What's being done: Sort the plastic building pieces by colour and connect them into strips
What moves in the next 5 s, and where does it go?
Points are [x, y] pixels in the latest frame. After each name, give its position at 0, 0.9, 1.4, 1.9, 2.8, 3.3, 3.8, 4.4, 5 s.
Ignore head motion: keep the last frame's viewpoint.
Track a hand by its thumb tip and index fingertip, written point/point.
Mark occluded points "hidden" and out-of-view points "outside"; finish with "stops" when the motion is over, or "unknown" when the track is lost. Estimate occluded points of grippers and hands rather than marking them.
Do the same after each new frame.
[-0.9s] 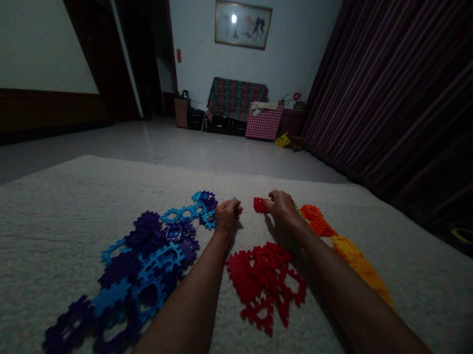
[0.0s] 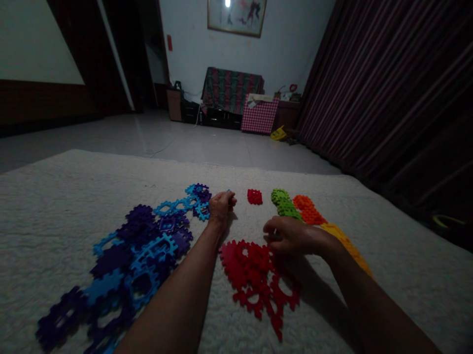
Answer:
red square piece: [272, 250] [253, 195] [252, 195] [253, 197] [256, 197] [256, 197] hidden hidden hidden
red square window piece: hidden [269, 255] [269, 255] [269, 255] [269, 251] [261, 224] [256, 196] stops
red square piece with cutout: hidden [247, 253] [247, 253] [247, 253] [247, 253] [247, 253] [247, 253] [248, 253] [253, 227]
right hand: [276, 245]/[268, 238] [258, 203]/[252, 190] [257, 202]/[248, 186] [258, 205]/[252, 199] [277, 245]/[273, 242] [270, 233]/[261, 222] [260, 201]/[255, 192] [256, 252]/[256, 246] [256, 225]/[252, 223]

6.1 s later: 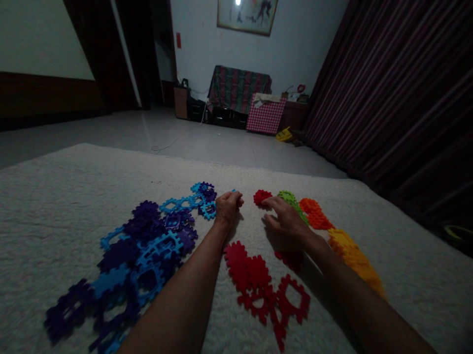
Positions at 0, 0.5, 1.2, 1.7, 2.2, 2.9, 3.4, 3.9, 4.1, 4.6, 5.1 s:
solid red square piece: [256, 269] [256, 275] [263, 238] [265, 232] [265, 228] [265, 228] [265, 228] [265, 215] [264, 210] [262, 204] [263, 205]
solid red square piece: [236, 256] [236, 256] [236, 256] [236, 256] [236, 256] [236, 256] [236, 256] [236, 256] [236, 256] [236, 256] [250, 231]
right hand: [268, 216]/[260, 206] [263, 290]/[249, 266] [274, 256]/[266, 244] [269, 230]/[268, 238] [268, 208]/[261, 201] [268, 204]/[262, 191] [271, 211]/[263, 196] unknown

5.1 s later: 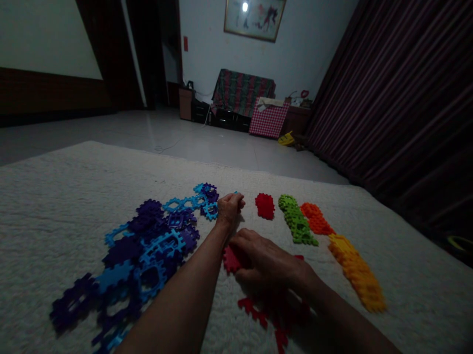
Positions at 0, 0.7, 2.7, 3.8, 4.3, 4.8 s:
solid red square piece: [251, 234] [266, 209] [267, 213] hidden hidden hidden
red square piece with pentagon hole: [293, 301] [293, 301] [294, 301] [267, 216] stops
red triangle piece: [287, 262] [287, 262] [287, 262] [287, 262] [286, 260] [278, 254]
left hand: [243, 194]/[243, 200] [244, 195]/[244, 201] [246, 219]/[252, 213] stops

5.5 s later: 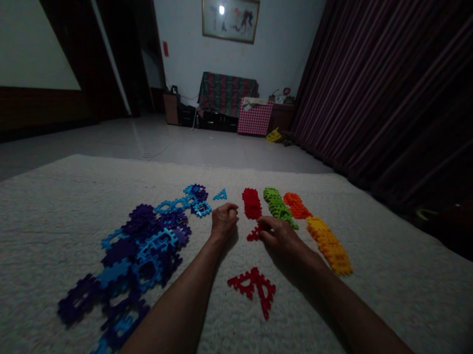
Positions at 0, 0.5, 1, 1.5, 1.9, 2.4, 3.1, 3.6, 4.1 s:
red triangle piece: [255, 234] [268, 226] [267, 232] [266, 238] [259, 214] stops
red triangle piece: [265, 293] [265, 293] [265, 293] [265, 293] [265, 293] [265, 293] [261, 298] [280, 256] [273, 252]

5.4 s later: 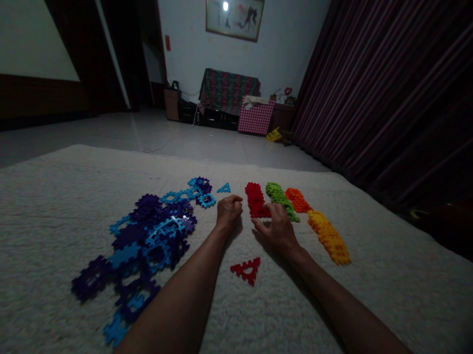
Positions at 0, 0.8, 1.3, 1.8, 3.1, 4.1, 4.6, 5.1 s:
red triangle piece: [248, 270] [255, 242] [264, 232] [262, 214] stops
light blue square frame piece: [206, 200] [206, 200] [206, 200] [206, 200] [206, 200] [208, 202] [213, 215] [213, 215]
bunch of blue and purple pieces: [148, 245] [148, 245] [148, 245] [148, 245] [148, 245] [148, 245] [148, 245] [173, 234]
left hand: [237, 204]/[243, 200] [237, 204]/[243, 201] [237, 204]/[243, 200] [237, 203]/[243, 201] [242, 224]/[248, 226] [193, 193]/[198, 188] [195, 182]/[197, 177] [192, 190]/[197, 180]
right hand: [254, 220]/[261, 210] [261, 239]/[258, 247] [271, 237]/[264, 231] [266, 219]/[261, 207] [257, 224]/[250, 223] [255, 225]/[248, 223] stops

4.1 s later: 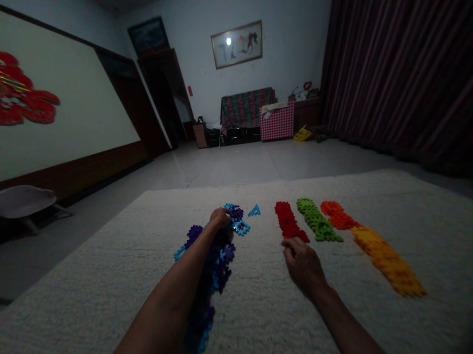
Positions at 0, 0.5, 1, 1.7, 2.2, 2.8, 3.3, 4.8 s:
light blue square frame piece: [241, 228] [247, 240] stops
bunch of blue and purple pieces: [219, 262] [219, 262] [217, 260] [204, 271] [194, 273] [191, 264] [194, 261] [194, 265]
left hand: [228, 220]/[231, 214] [228, 209]/[229, 204] [226, 217]/[229, 207] [202, 242]/[205, 238] [193, 287]/[193, 266] [187, 277]/[191, 267] [185, 274]/[192, 259] [182, 267]/[185, 250]
right hand: [289, 248]/[282, 247] [288, 248]/[281, 247] [288, 249]/[281, 248] [257, 268]/[248, 264] [211, 278]/[208, 272] [212, 260]/[207, 249] [221, 245]/[214, 239] [231, 271]/[231, 270]

